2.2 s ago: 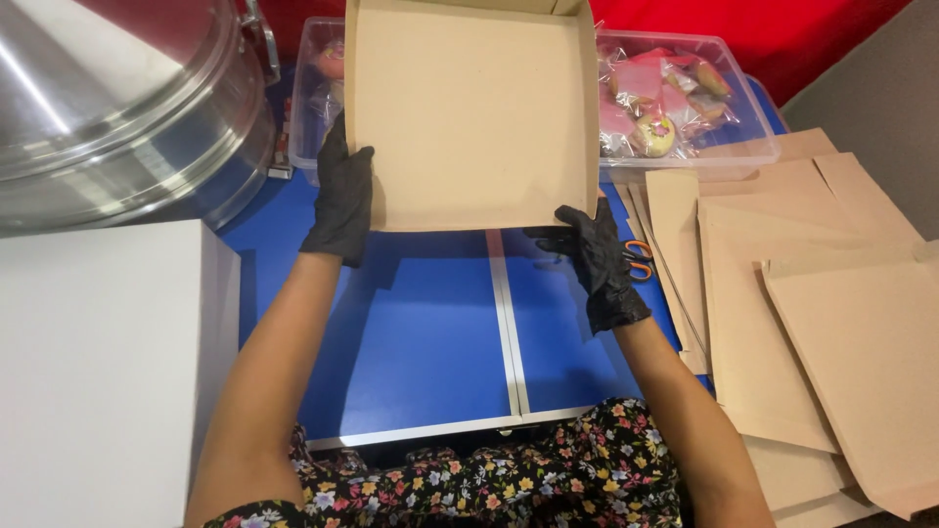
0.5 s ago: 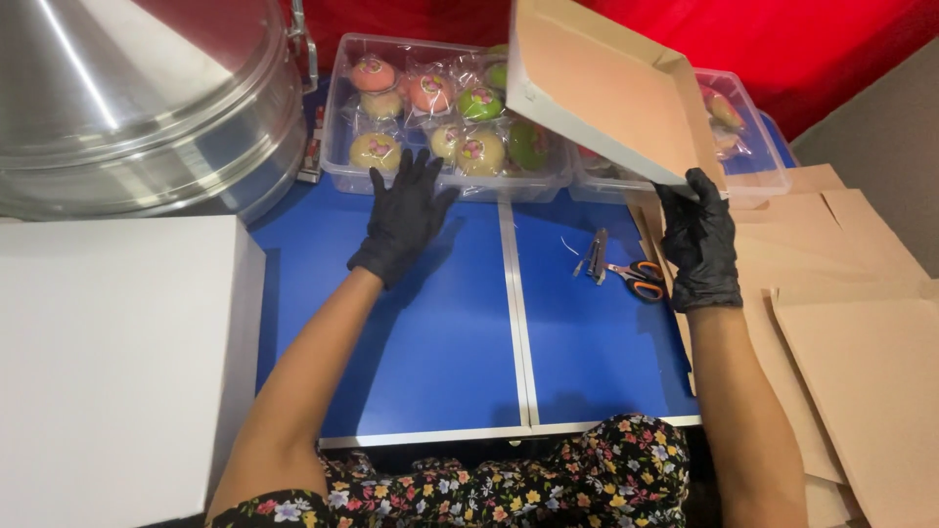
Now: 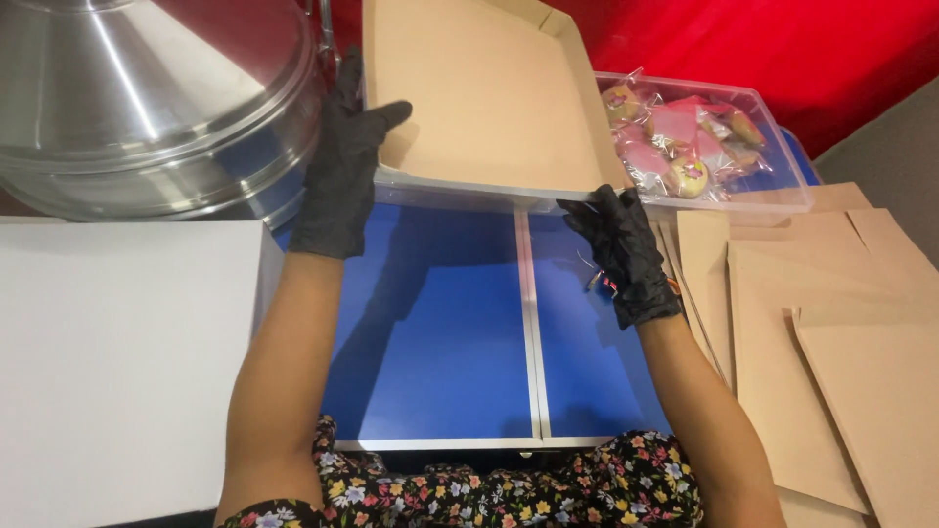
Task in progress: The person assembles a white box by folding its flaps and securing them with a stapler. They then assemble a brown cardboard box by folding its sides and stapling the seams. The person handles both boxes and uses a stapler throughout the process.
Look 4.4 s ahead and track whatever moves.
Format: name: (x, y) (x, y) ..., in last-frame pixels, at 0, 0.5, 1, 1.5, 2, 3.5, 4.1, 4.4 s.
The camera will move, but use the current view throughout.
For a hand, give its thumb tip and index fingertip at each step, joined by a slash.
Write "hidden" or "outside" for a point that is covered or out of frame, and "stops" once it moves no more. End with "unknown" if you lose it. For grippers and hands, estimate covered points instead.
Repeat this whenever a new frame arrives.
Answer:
shallow cardboard box lid: (487, 97) (489, 101) (692, 112) (715, 125) stops
flat cardboard lid blank with narrow flaps: (888, 411) (888, 411) (888, 411) (888, 411) (888, 411) (917, 376) outside outside
left hand: (409, 105)/(357, 45) (331, 70)/(347, 15) (421, 130)/(460, 123) (483, 159)/(489, 153) (496, 187)/(496, 180) (687, 278)/(682, 264) (736, 271)/(717, 271) (773, 254)/(758, 253)
right hand: (604, 188)/(603, 198) (545, 205)/(515, 182) (751, 216)/(747, 213) (756, 256)/(800, 244) (801, 313)/(815, 324) (741, 292)/(771, 285) (758, 302)/(785, 298) (785, 306)/(813, 304)

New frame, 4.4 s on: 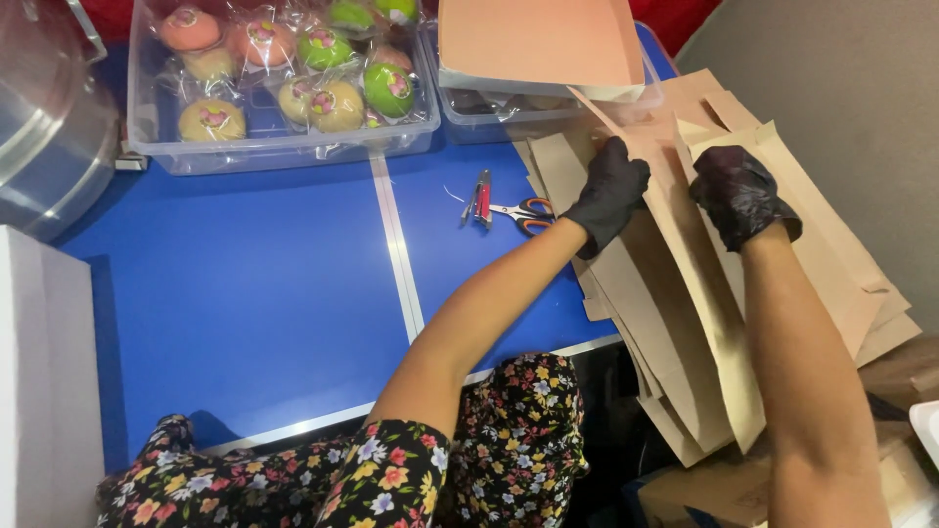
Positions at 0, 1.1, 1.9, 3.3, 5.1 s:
white and brown cardboard box blank with wide flaps: (690, 264) (335, 367) (326, 334) (262, 174) (330, 211)
flat cardboard lid blank with narrow flaps: (792, 242) (683, 271) stops
left hand: (645, 163)/(633, 165) (49, 190)/(59, 147) (225, 165)/(208, 167) outside (236, 100)/(229, 79)
right hand: (668, 211)/(691, 204) (511, 196)/(518, 203) (451, 153)/(454, 116) (571, 22)/outside (405, 136)/(416, 40)

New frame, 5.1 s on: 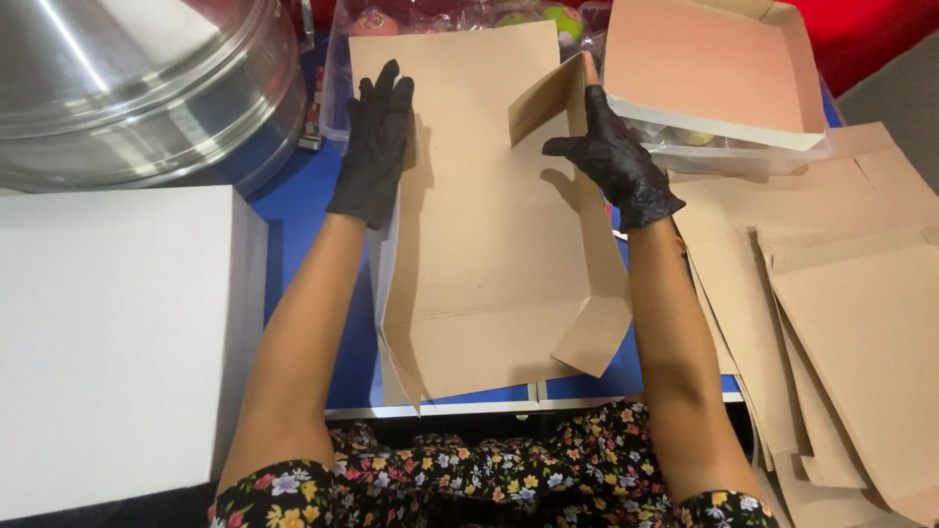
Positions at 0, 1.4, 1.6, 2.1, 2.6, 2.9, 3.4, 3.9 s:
white and brown cardboard box blank with wide flaps: (491, 220) (509, 194) (489, 193) (488, 196) (473, 120) (478, 133) (476, 139) (484, 139)
left hand: (395, 86)/(390, 64) (420, 117)/(411, 77) (422, 124)/(415, 83) (379, 122)/(361, 127) (386, 95)/(369, 77) (368, 123)/(383, 100) (362, 127)/(372, 91) (386, 99)/(412, 107)
right hand: (551, 146)/(587, 50) (474, 174)/(478, 149) (433, 245)/(442, 208) (418, 232)/(432, 167) (415, 232)/(444, 135) (473, 269)/(402, 203) (431, 218)/(420, 167) (433, 197)/(419, 204)

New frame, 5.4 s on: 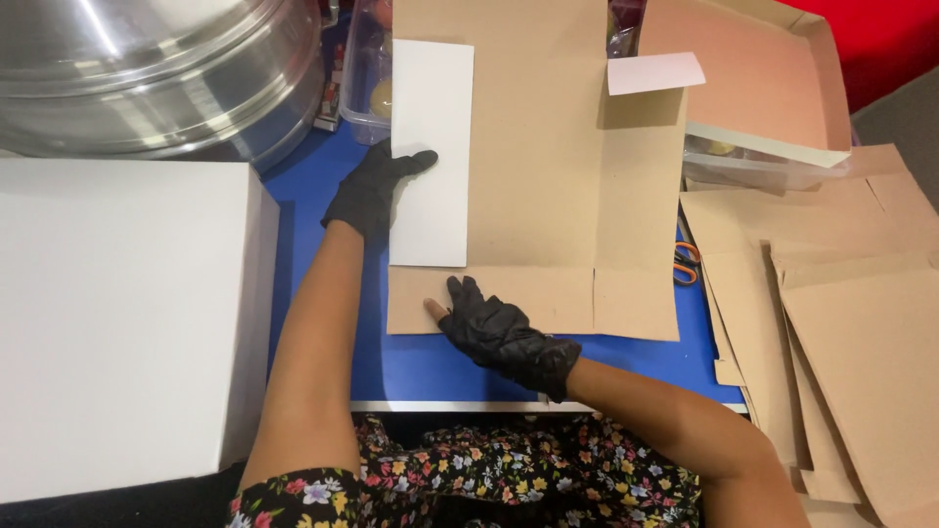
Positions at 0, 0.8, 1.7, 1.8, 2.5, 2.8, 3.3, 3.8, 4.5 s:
white and brown cardboard box blank with wide flaps: (502, 158) (493, 168) (485, 172) (484, 171) (480, 172) (480, 169) (477, 172) (477, 172) (491, 169)
left hand: (450, 156)/(421, 138) (442, 166)/(409, 148) (400, 167)/(408, 145) (410, 199)/(397, 165) (374, 223)/(377, 202) (406, 243)/(391, 206) (398, 244)/(377, 206) (391, 247)/(372, 169) (524, 308)/(514, 301)
right hand: (456, 302)/(431, 282) (416, 295)/(425, 270) (432, 280)/(440, 305) (429, 277)/(421, 245) (415, 257)/(423, 210) (414, 248)/(423, 201) (520, 224)/(529, 175) (525, 251)/(523, 224) (562, 291)/(545, 289)

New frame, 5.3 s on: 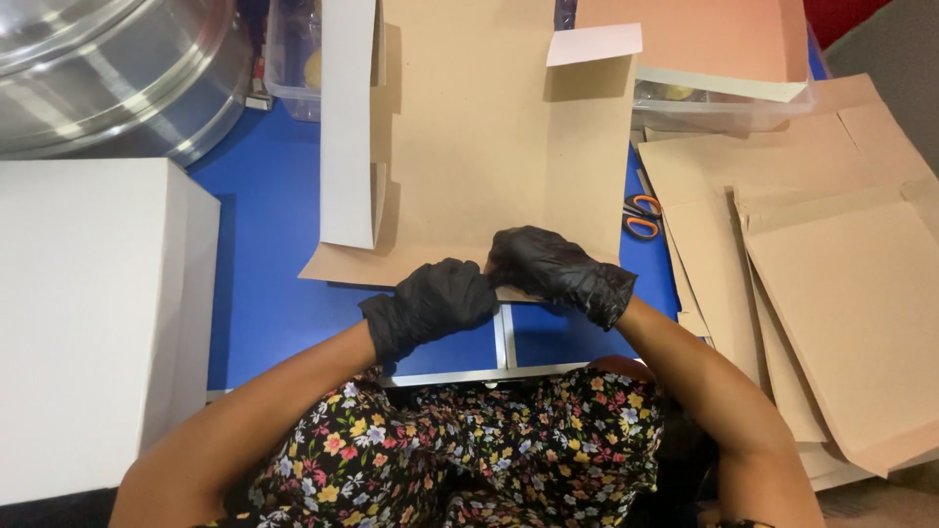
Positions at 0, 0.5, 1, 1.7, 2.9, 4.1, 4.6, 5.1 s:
white and brown cardboard box blank with wide flaps: (448, 129) (444, 120) (447, 127) (450, 140) (449, 158) (491, 194) (481, 198) (478, 142)
left hand: (491, 279)/(473, 285) (503, 281)/(483, 283) (507, 289)/(485, 287) (510, 278)/(488, 272) (513, 257)/(514, 240) (416, 122)/(355, 63) (406, 101)/(361, 49) (336, 39)/(350, 7)
right hand: (496, 279)/(498, 265) (510, 281)/(516, 271) (486, 294)/(464, 276) (741, 280)/(735, 236) (635, 307)/(624, 301) (614, 198)/(618, 170) (578, 130)/(593, 110) (610, 81)/outside

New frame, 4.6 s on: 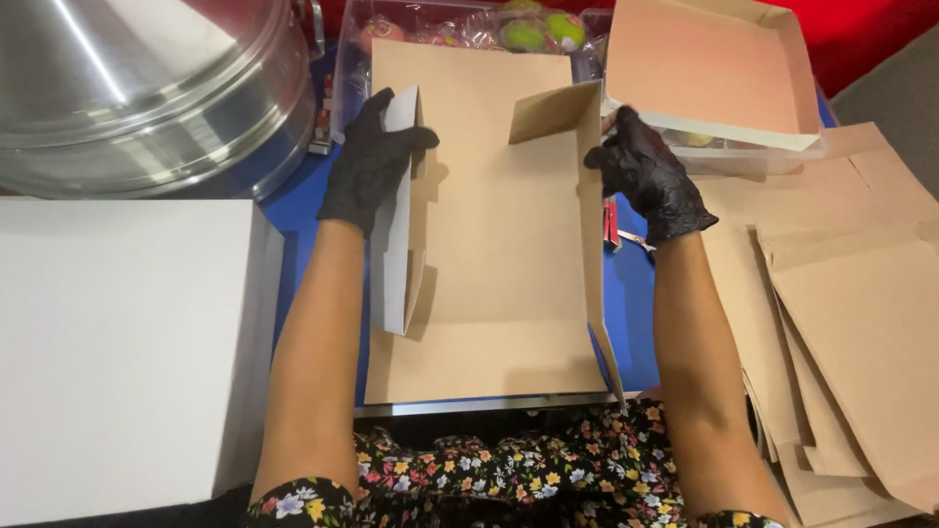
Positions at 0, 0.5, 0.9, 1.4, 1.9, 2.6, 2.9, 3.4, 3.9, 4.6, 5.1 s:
white and brown cardboard box blank with wide flaps: (496, 220) (493, 169) (487, 178) (488, 174) (466, 171) (497, 163) (519, 153) (511, 147) (482, 227) (488, 241) (458, 275)
left hand: (430, 133)/(389, 89) (370, 81)/(381, 54) (387, 75)/(385, 65) (436, 85)/(425, 39) (496, 106)/(500, 100) (439, 198)/(442, 188) (439, 213)/(445, 196) (465, 265)/(463, 250) (436, 351)/(447, 339) (399, 345)/(412, 334) (417, 366)/(419, 351)
right hand: (585, 158)/(598, 140) (613, 115)/(634, 46) (424, 317)/(406, 269) (624, 188)/(639, 156) (449, 359)/(399, 322) (514, 263)/(501, 243) (512, 250)/(501, 235) (489, 254)/(479, 233) (468, 344)/(458, 332) (632, 202)/(631, 172) (557, 262)/(570, 258)

